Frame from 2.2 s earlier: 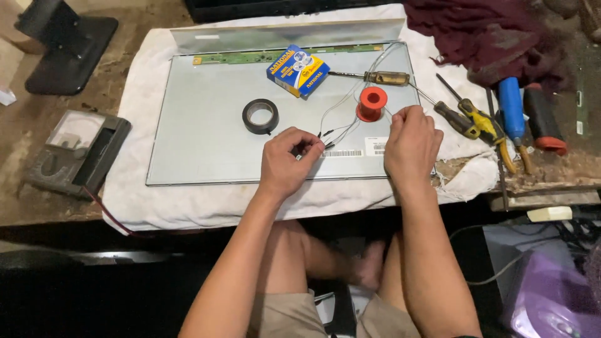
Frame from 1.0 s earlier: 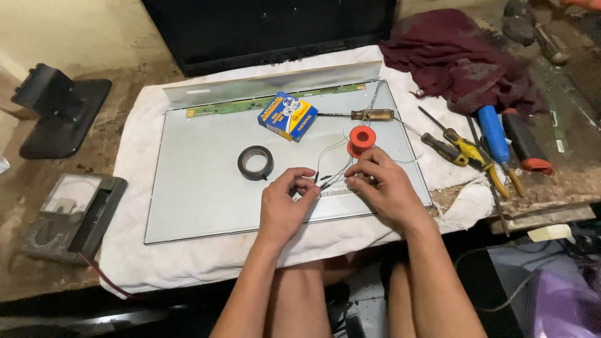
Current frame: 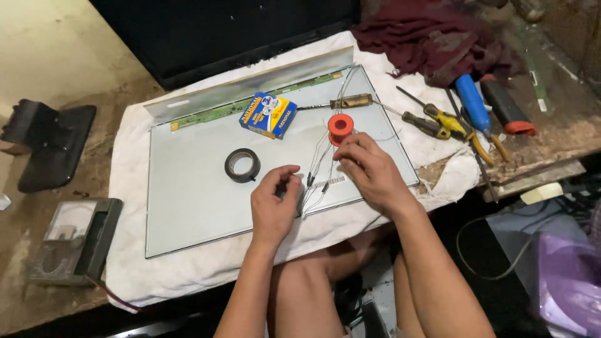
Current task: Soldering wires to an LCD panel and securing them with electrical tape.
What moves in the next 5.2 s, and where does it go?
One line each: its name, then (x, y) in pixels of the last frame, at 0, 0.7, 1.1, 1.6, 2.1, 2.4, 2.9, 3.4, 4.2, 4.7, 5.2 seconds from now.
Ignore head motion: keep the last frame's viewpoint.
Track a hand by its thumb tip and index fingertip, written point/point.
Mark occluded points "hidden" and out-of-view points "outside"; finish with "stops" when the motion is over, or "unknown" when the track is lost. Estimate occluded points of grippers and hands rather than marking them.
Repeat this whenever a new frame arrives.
orange-handled soldering iron: hidden hidden hidden hidden hidden hidden outside outside outside (276, 45) (275, 59)
left hand: (296, 180)/(298, 169) (327, 165)/(323, 167) (313, 166)/(312, 173) (313, 170)/(309, 177) (315, 166)/(313, 172) (312, 166)/(310, 174) stops
right hand: (342, 159)/(336, 158) (334, 159)/(329, 150) (331, 161)/(324, 157) (330, 166)/(326, 163) (330, 165)/(325, 164) (329, 158)/(324, 152) (497, 96)/(484, 90) outside outside (387, 26)/(399, 32) (375, 47)/(379, 52)

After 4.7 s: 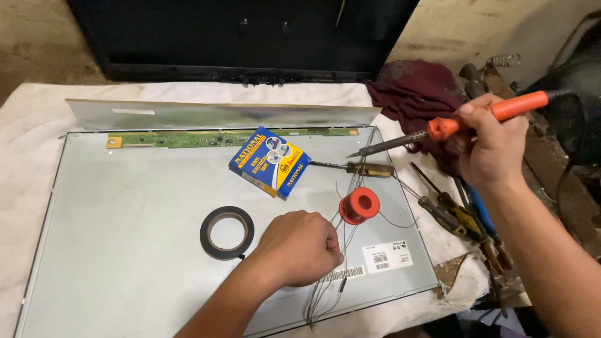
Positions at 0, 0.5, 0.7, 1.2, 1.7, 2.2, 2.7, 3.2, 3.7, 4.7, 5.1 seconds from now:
orange-handled soldering iron: (449, 127) (422, 139) (420, 140) (424, 140) (423, 140) (422, 141) (429, 144) (526, 254) (419, 274) (426, 283) (416, 280)
bundle of thin gray wires: (340, 265) (341, 263) (341, 263) (340, 264) (341, 263) (341, 264) (340, 262) (338, 263) (335, 259) (329, 271) (330, 270)
left hand: (334, 253)/(329, 262) (335, 254)/(328, 264) (335, 254)/(328, 263) (333, 252)/(328, 265) (331, 253)/(330, 264) (331, 253)/(329, 264) (330, 253)/(328, 262) (327, 252)/(328, 261) (316, 253)/(330, 262) (314, 256)/(315, 250) (313, 256)/(313, 252)
right hand: (462, 110)/(474, 122) (434, 125)/(440, 133) (435, 125)/(439, 132) (434, 125)/(440, 132) (432, 126)/(439, 137) (433, 128)/(436, 135) (449, 126)/(453, 130) (576, 270)/(563, 273) (488, 300)/(473, 280) (510, 295)/(494, 278) (498, 296)/(489, 284)

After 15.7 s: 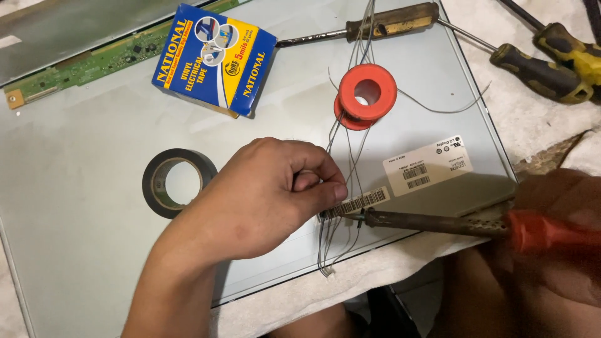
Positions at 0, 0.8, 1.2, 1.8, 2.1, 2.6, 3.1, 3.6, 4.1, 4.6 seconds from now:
red solder spool: (364, 97) (364, 97) (364, 97) (325, 166) (438, 300) outside (271, 260) (280, 264) stops
orange-handled soldering iron: (531, 233) (598, 227) outside outside outside outside outside outside outside outside
bundle of thin gray wires: (338, 205) (345, 210) (435, 260) (435, 260) (435, 260) (435, 260) (435, 260) (362, 232) (327, 226) (238, 149)
left hand: (335, 192)/(335, 204) (337, 189)/(331, 204) (335, 109)/(327, 75) (361, 202)/(371, 121) outside/(520, 315) outside (299, 303)/(274, 256) (382, 305)/(334, 300) (293, 312)/(286, 302) (135, 164)/(132, 138)
right hand: (592, 194)/(583, 207) outside outside outside outside outside outside outside outside outside

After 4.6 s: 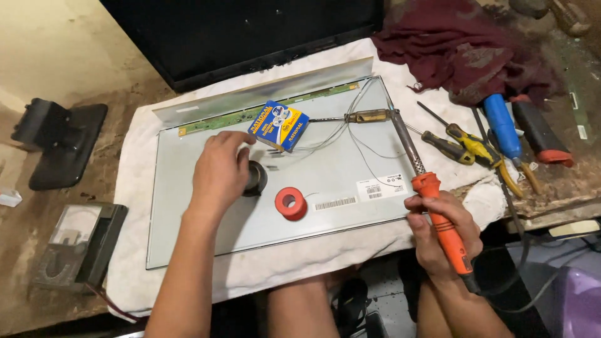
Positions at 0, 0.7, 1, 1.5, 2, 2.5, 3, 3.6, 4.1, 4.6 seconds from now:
red solder spool: (291, 204) (339, 222) (332, 223) (349, 208) (343, 184) (346, 175) stops
orange-handled soldering iron: (427, 187) (375, 191) (385, 176) (386, 162) (355, 141) outside (464, 123) (376, 144) (377, 133) (369, 143)
bundle of thin gray wires: (284, 157) (282, 159) (282, 159) (282, 159) (282, 164) (279, 166) (344, 149) (340, 148) (316, 137) (332, 146)
left hand: (248, 149)/(249, 141) (349, 225)/(338, 211) (339, 229)/(317, 224) (337, 210)/(307, 180) (254, 168)/(251, 162) (253, 184)/(257, 188) (316, 161)/(320, 162) (311, 155)/(314, 155) (278, 135)/(281, 132) (305, 149)/(302, 139)
right hand: (413, 213)/(426, 202) (367, 213)/(371, 205) (380, 199)/(386, 191) (357, 209)/(383, 175) (325, 196)/(347, 151) (599, 157)/outside (463, 156)/(469, 139) (355, 172)/(368, 157) (340, 174)/(364, 141) (332, 199)/(358, 156)

